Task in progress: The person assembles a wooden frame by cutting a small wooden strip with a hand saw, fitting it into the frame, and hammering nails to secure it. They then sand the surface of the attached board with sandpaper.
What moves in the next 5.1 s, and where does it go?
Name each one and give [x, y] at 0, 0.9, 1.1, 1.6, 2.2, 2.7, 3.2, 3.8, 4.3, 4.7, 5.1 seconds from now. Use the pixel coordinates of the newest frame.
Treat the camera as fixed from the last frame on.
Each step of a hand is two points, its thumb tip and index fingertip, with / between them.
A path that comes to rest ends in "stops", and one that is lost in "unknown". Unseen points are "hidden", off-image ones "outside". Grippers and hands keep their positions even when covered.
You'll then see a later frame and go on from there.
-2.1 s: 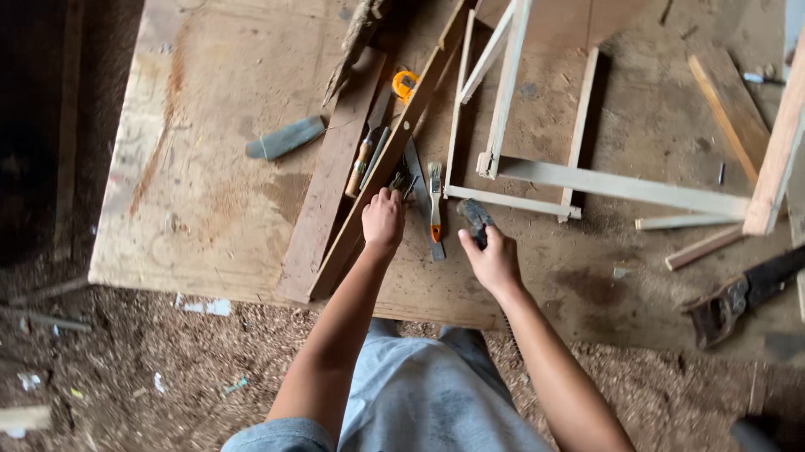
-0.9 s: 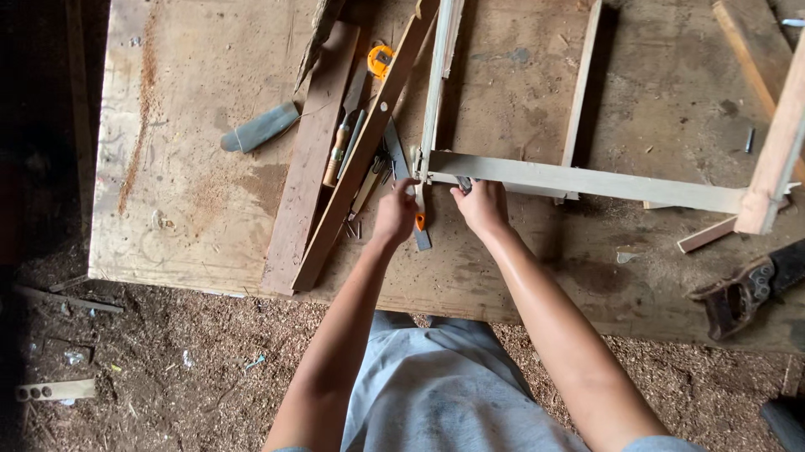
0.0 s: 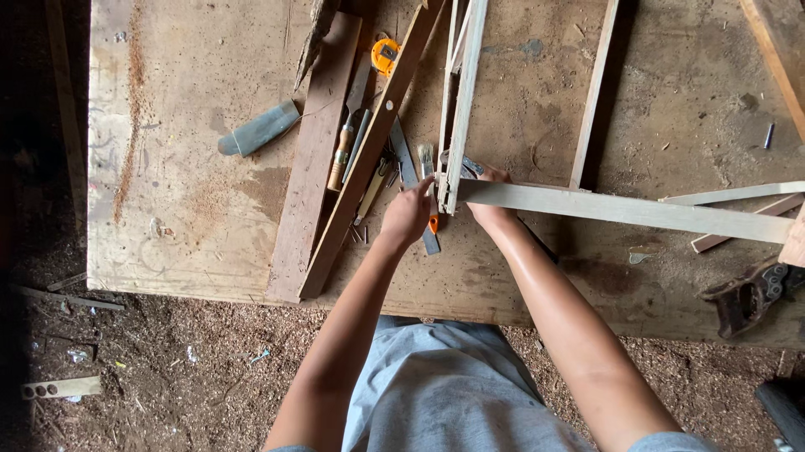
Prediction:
black claw hammer: [501, 207] [488, 202] [495, 202] [503, 258] [497, 243] [497, 246] [494, 245] [461, 197] [481, 201] [458, 174] [475, 189]
wooden frame with plywood board: [597, 126] [597, 126] [597, 126] [597, 126] [597, 126] [597, 126] [597, 126] [535, 157] [533, 148] [553, 136] [588, 111]
left hand: [423, 196]/[431, 178] [428, 192]/[434, 185] [435, 203]/[437, 191] [425, 175]/[433, 168] [431, 174]/[431, 165] stops
right hand: [473, 178]/[476, 180] [465, 195]/[480, 185] [473, 197]/[487, 193] [480, 196]/[485, 199] [477, 208]/[484, 212] [476, 207]/[481, 217] [471, 205]/[476, 217] [449, 187]/[454, 183] [452, 186]/[452, 186] [452, 186]/[455, 189] [455, 186]/[460, 194]

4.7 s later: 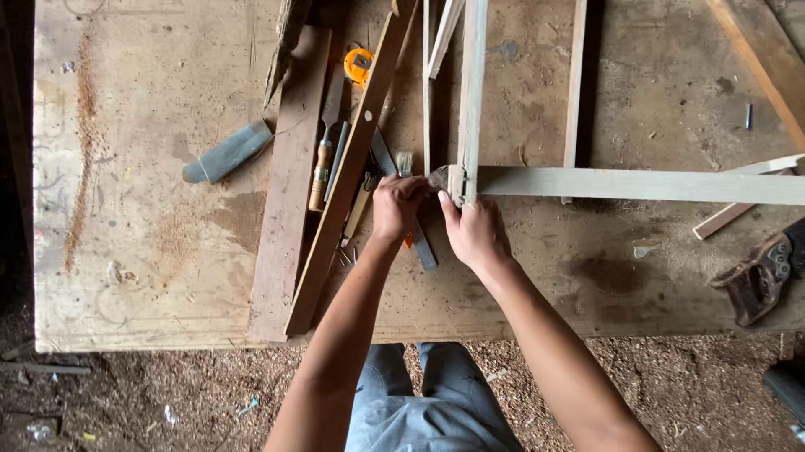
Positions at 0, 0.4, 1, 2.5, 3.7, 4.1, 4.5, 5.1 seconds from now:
black claw hammer: [453, 188] [476, 206] [460, 200] [441, 186] [433, 189] [448, 174] [456, 209] [427, 173]
wooden frame with plywood board: [585, 119] [606, 79] [581, 92] [575, 96] [572, 100] [581, 92] [569, 105] [567, 84]
left hand: [428, 195]/[426, 187] [426, 192]/[425, 184] [424, 190]/[414, 190] [424, 190]/[415, 190] [418, 196]/[411, 197] stops
right hand: [449, 202]/[451, 205] [453, 201]/[458, 209] [451, 199]/[454, 197] [443, 186]/[453, 179] [433, 197]/[443, 196] [438, 188]/[451, 187] [431, 185]/[437, 179] [430, 180]/[443, 178]

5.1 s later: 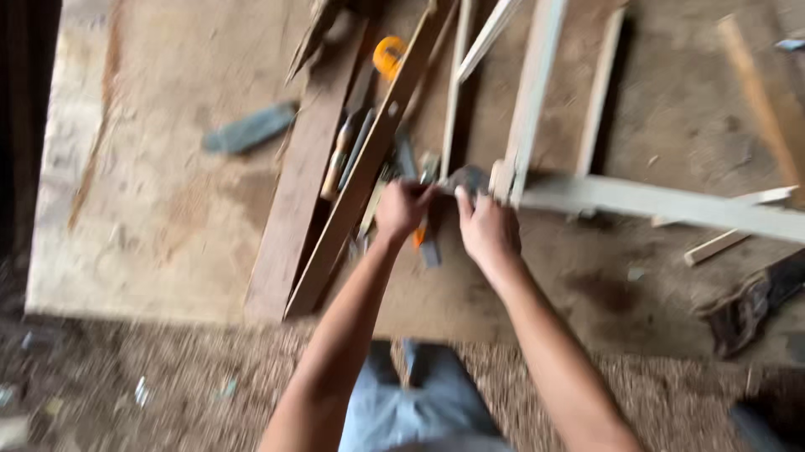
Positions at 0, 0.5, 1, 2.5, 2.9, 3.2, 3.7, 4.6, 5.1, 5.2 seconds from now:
black claw hammer: [472, 186] [496, 175] [528, 241] [638, 265] stops
wooden frame with plywood board: [604, 113] [612, 122] [608, 127] outside [792, 75] [799, 66] outside outside hidden hidden
left hand: [446, 199]/[432, 203] [449, 200]/[440, 198] [451, 205]/[445, 200] [490, 214]/[485, 208] [463, 216]/[459, 209] [458, 214]/[454, 208] [438, 154]/[441, 147] outside outside outside
right hand: [466, 192]/[476, 191] [489, 184]/[499, 197] [499, 178]/[504, 181] [507, 202]/[507, 172] [495, 190]/[483, 188] [495, 190]/[481, 187] [507, 251]/[504, 243] outside outside outside

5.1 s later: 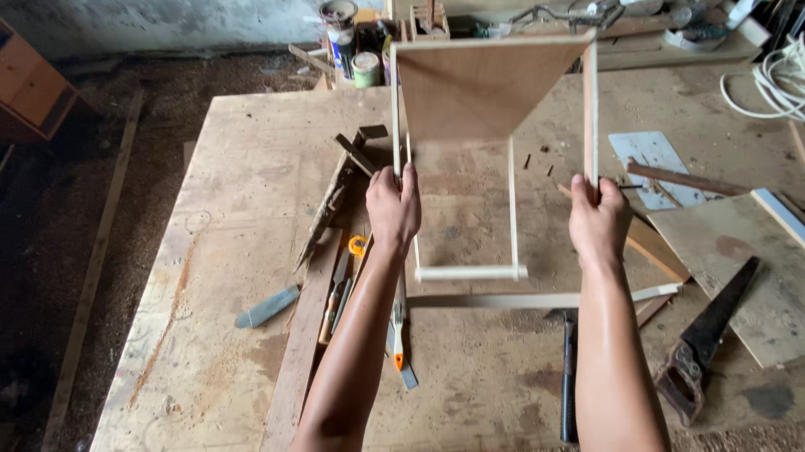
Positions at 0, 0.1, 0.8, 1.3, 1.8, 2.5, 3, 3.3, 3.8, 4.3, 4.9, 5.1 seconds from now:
black claw hammer: [569, 370] [569, 370] [569, 370] [569, 370] [569, 370] [569, 370] [569, 370] [569, 370] [585, 363] [611, 301] stops
wooden frame with plywood board: [484, 157] [489, 125] [506, 195] [484, 188] [481, 220] stops
left hand: [409, 165]/[403, 186] [404, 167]/[403, 180] [419, 303]/[417, 287] [417, 294]/[412, 283] [454, 319]/[470, 321] [472, 307]/[491, 290] [498, 355]/[499, 343] [541, 387]/[538, 376] [569, 375]/[559, 369] [614, 353]/[602, 343] [444, 336]/[442, 335] [386, 342]/[385, 343]
right hand: [576, 177]/[578, 192] [577, 177]/[575, 194] [566, 292]/[559, 293] [542, 290]/[541, 291] [488, 321]/[483, 298] [513, 332]/[497, 294] [506, 344]/[499, 342] [544, 376]/[545, 374] [564, 375]/[574, 386] [593, 310]/[603, 315] [445, 344]/[446, 346] [393, 354]/[394, 350]

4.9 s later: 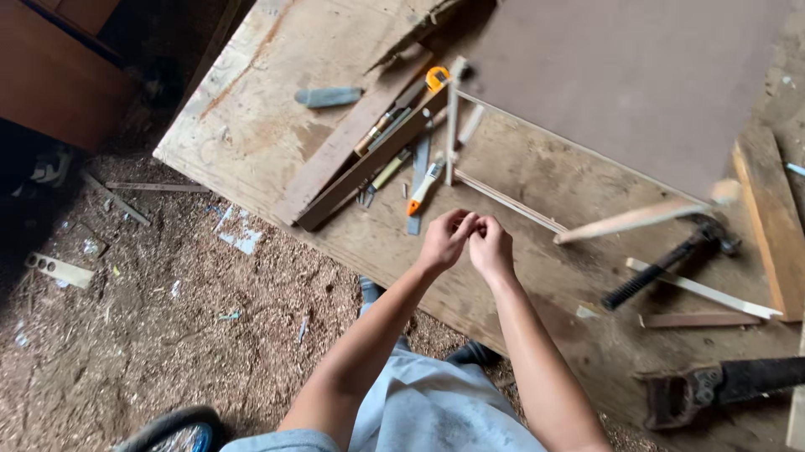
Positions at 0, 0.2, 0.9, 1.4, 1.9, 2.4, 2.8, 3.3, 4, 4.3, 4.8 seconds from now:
wooden frame with plywood board: [616, 107] [616, 107] [616, 107] [616, 107] [616, 107] [616, 107] [616, 107] [616, 107] [616, 107] [702, 27] [700, 53]
gray-green sandpaper roll: [328, 97] [328, 97] [328, 97] [328, 97] [328, 97] [380, 100] [447, 142] [687, 195] outside [700, 111] [670, 64]
left hand: [474, 217]/[474, 216] [417, 194]/[418, 195] [380, 153]/[383, 155] [377, 145]/[381, 146] [371, 140]/[374, 143] [363, 125]/[371, 132] [443, 157]/[436, 169] [656, 211]/[623, 214] [655, 214]/[651, 178] [561, 117]/[554, 94] [539, 115]/[535, 86]
right hand: [474, 226]/[475, 228] [423, 210]/[425, 207] [400, 162]/[409, 163] [455, 129]/[467, 130] [373, 123]/[376, 105] [388, 122]/[398, 124] [441, 176]/[479, 153] [640, 229]/[706, 180] [736, 199]/outside [676, 146]/[714, 97] [646, 104]/[672, 78]

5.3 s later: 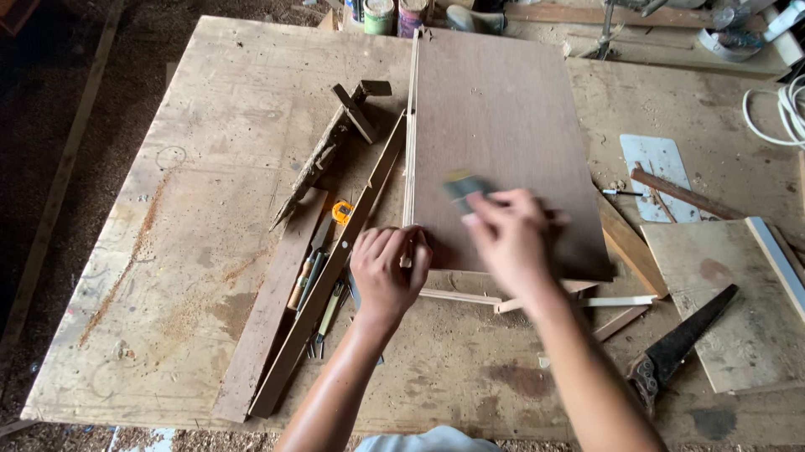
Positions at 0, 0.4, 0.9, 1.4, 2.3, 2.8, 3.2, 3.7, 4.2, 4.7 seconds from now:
wooden frame with plywood board: [501, 163] [503, 174] [501, 176] [488, 181] [510, 194] [515, 196] [510, 196] [481, 202] [494, 205] [498, 199]
gray-green sandpaper roll: [473, 195] [449, 224] [478, 229] [482, 240] [540, 191] [538, 200] [566, 214] [572, 216] [535, 208] [477, 210]
left hand: [422, 239]/[415, 228] [426, 243]/[420, 237] [427, 244]/[413, 227] [414, 250]/[423, 229] [428, 226]/[416, 204] [426, 219]/[418, 197] [424, 224]/[418, 202] [417, 224]/[412, 201] [419, 223]/[413, 200] [422, 226]/[408, 188]
right hand: [473, 222]/[480, 205] [457, 243]/[463, 217] [481, 257]/[505, 216] [568, 239]/[604, 220] [512, 219]/[519, 202] [509, 225]/[528, 208] [536, 242]/[549, 227] [539, 242]/[549, 236] [522, 237]/[528, 228] [485, 243]/[487, 223]

